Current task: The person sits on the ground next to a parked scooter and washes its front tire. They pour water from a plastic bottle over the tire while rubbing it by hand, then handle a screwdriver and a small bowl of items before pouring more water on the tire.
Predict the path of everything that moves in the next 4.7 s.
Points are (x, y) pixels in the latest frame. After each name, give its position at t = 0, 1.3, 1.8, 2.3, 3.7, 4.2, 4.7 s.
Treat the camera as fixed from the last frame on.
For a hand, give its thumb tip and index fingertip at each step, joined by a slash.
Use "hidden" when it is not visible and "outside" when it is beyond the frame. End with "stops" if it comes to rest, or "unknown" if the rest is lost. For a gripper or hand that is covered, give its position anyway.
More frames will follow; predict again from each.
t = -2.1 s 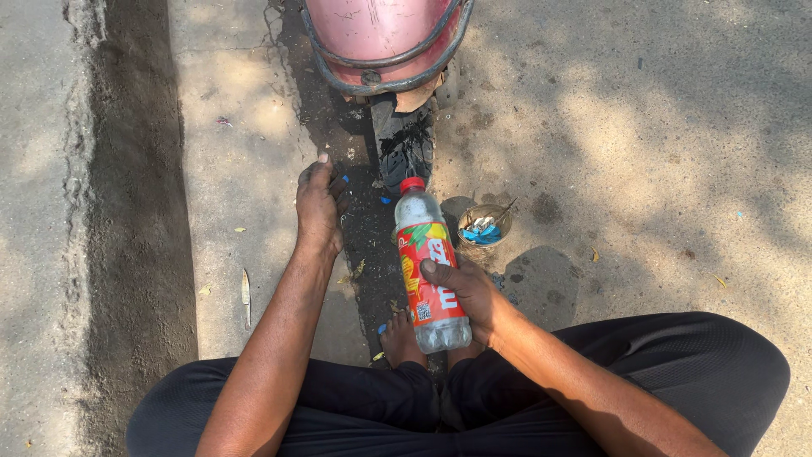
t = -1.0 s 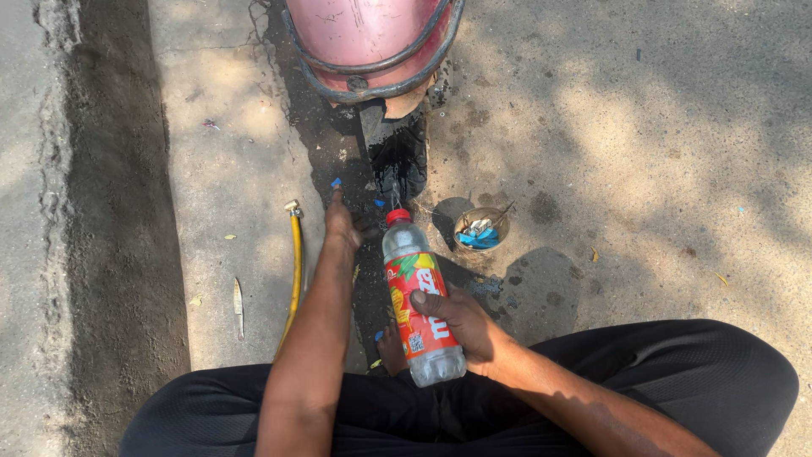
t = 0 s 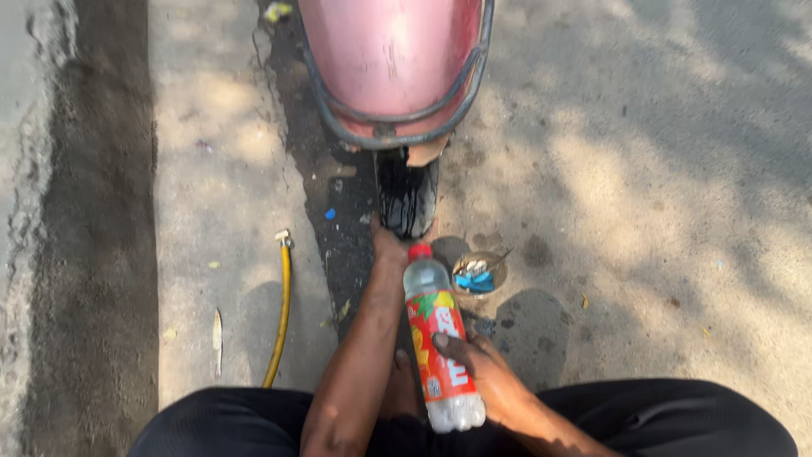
plastic Maaza bottle with red label and cap: (440, 343) (442, 332) (456, 303) (435, 348) (450, 326) (448, 328) (448, 333)
left hand: (378, 202)/(404, 185) (372, 207)/(405, 203) (372, 208)/(409, 204) (371, 212)/(411, 208) (388, 201)/(418, 193) (386, 204)/(416, 202) (381, 206)/(416, 203)
right hand: (437, 335)/(422, 326) (449, 325)/(434, 316) (465, 299)/(448, 297) (440, 341)/(424, 340) (461, 322)/(440, 315) (458, 320)/(442, 321) (455, 327)/(438, 332)

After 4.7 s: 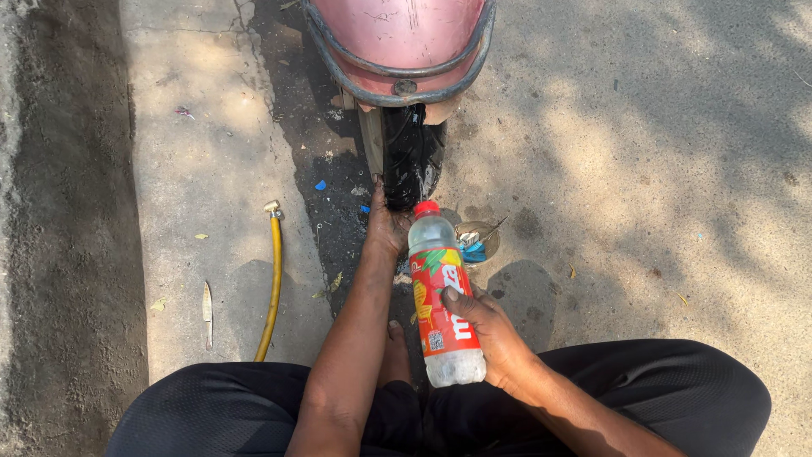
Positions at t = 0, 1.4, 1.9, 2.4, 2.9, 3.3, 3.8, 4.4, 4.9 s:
plastic Maaza bottle with red label and cap: (444, 297) (429, 312) (433, 314) (446, 298) (447, 288) (448, 287) (446, 279) (461, 301) (454, 301)
left hand: (375, 175)/(409, 174) (369, 181)/(407, 178) (367, 180)/(402, 177) (361, 187)/(395, 174) (375, 168)/(411, 162) (378, 167)/(408, 167) (381, 168)/(415, 171) (378, 172)/(418, 177) (377, 174)/(418, 186)
right hand: (452, 291)/(434, 297) (437, 306)/(423, 301) (440, 308)/(425, 306) (451, 292)/(437, 292) (456, 283)/(439, 276) (455, 279)/(435, 280) (454, 273)/(438, 270) (474, 292)/(447, 296) (464, 293)/(443, 298)

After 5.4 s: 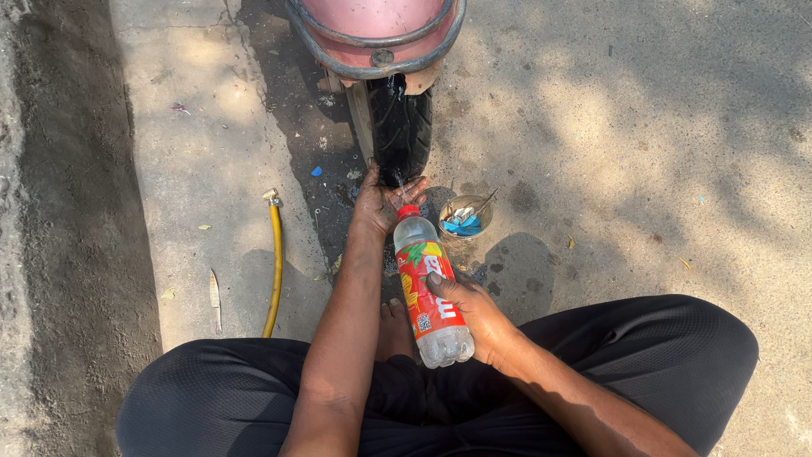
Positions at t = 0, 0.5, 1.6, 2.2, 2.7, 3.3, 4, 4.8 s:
plastic Maaza bottle with red label and cap: (430, 288) (443, 284) (451, 266) (431, 269) (438, 273) (430, 283) (464, 289) (459, 295)
left hand: (369, 156)/(412, 163) (360, 167)/(403, 164) (373, 149)/(400, 141) (374, 153)/(398, 153) (373, 154)/(399, 156) (372, 158)/(404, 164) (364, 170)/(408, 179) (366, 158)/(400, 142)
right hand: (436, 276)/(423, 276) (449, 274)/(432, 282) (460, 258)/(442, 258) (438, 257)/(421, 262) (442, 264)/(426, 272) (436, 271)/(422, 270) (469, 289)/(457, 284) (459, 305)/(458, 290)

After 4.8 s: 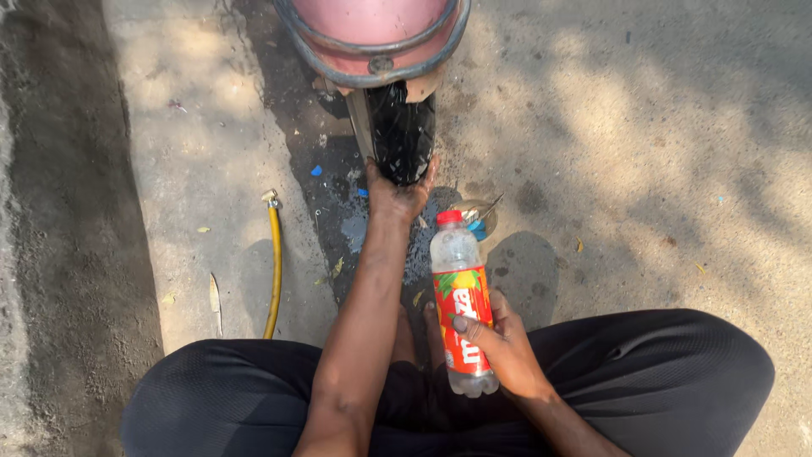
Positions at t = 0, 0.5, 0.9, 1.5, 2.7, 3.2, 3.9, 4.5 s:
plastic Maaza bottle with red label and cap: (463, 308) (459, 282) (463, 259) (439, 291) (459, 285) (464, 286) (458, 279) (460, 257)
left hand: (368, 158)/(403, 141) (369, 162)/(402, 170) (367, 157)/(405, 168) (364, 161)/(396, 168) (361, 178)/(395, 189) (359, 165)/(391, 144) (359, 160)/(386, 160) (349, 156)/(368, 166)
right hand: (462, 320)/(462, 302) (474, 268)/(450, 270) (478, 247)/(452, 254) (449, 280)/(433, 285) (466, 281)/(456, 279) (464, 286)/(460, 278) (478, 266)/(450, 271) (474, 249)/(448, 256)

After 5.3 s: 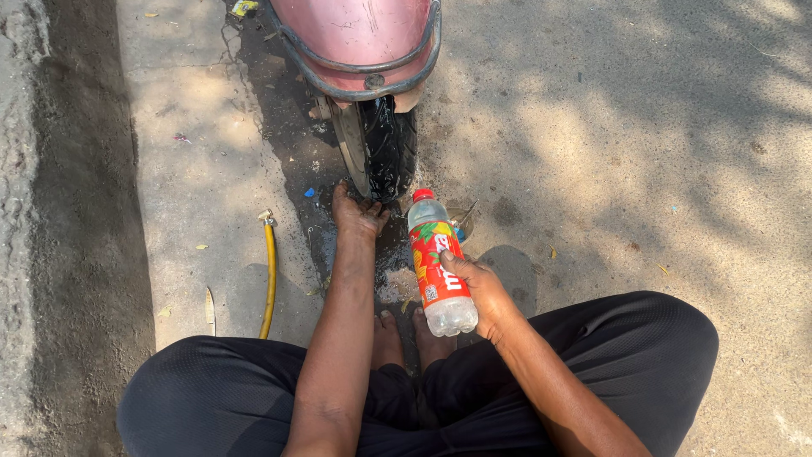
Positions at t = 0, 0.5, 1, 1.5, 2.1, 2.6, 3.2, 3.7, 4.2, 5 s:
plastic Maaza bottle with red label and cap: (440, 264) (422, 279) (421, 282) (418, 288) (426, 297) (443, 286) (422, 266) (426, 269) (430, 277) (415, 291)
left hand: (342, 180)/(354, 195) (335, 181)/(349, 196) (333, 183)/(347, 198) (340, 192)/(352, 202) (348, 197)/(395, 204) (354, 177)/(381, 158) (351, 181)/(367, 173) (349, 182)/(366, 177) (344, 188)/(367, 189) (344, 186)/(364, 194)
right hand: (446, 256)/(433, 264) (431, 268)/(417, 278) (429, 267)/(415, 277) (424, 277)/(411, 283) (425, 294)/(424, 291) (447, 279)/(439, 280) (435, 256)/(417, 262) (437, 262)/(420, 270) (439, 268)/(431, 274) (422, 280)/(412, 286)

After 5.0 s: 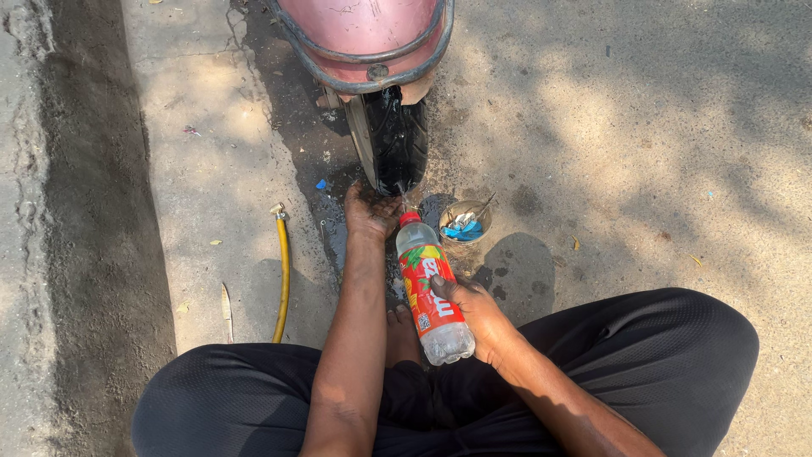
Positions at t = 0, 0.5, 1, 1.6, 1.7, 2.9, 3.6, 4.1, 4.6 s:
plastic Maaza bottle with red label and cap: (431, 289) (439, 286) (462, 277) (466, 278) (464, 279) (444, 292) (442, 276) (450, 278) (428, 273)
left hand: (356, 178)/(377, 184) (365, 183)/(391, 189) (360, 185)/(392, 167) (361, 183)/(404, 170) (361, 184)/(402, 168) (375, 182)/(413, 194) (375, 177)/(414, 176) (377, 179)/(416, 193) (376, 179)/(409, 182)
right hand: (438, 279)/(428, 284) (438, 288)/(438, 281) (462, 282)/(466, 272) (471, 278)/(468, 274) (470, 279)/(467, 276) (457, 283)/(446, 283) (452, 272)/(441, 273) (460, 273)/(447, 276) (436, 270)/(426, 266)

